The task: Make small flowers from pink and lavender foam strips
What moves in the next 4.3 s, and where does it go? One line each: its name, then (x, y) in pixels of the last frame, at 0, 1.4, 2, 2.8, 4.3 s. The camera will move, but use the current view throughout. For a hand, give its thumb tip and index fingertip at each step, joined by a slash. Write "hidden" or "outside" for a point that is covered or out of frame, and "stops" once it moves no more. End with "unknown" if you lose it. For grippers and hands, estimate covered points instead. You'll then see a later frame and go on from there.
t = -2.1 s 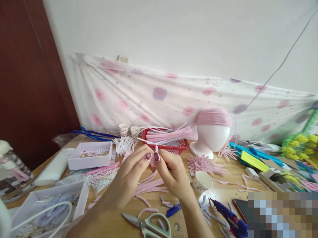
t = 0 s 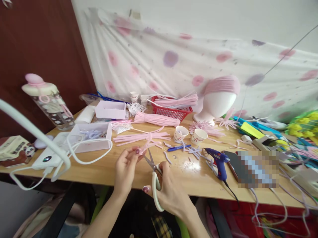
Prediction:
white-handled scissors: (156, 172) (154, 162) (160, 156) (165, 163) (162, 155)
small pink foam strip flower piece: (141, 153) (147, 158) (144, 154) (168, 149) (143, 156)
left hand: (139, 149)/(138, 148) (148, 156)/(149, 155) (140, 152)/(140, 153) (173, 148)/(169, 149) (138, 138)/(139, 140)
right hand: (150, 187)/(158, 176) (156, 167)/(161, 166) (166, 162)/(165, 161) (170, 156)/(168, 159) (168, 159)/(167, 159)

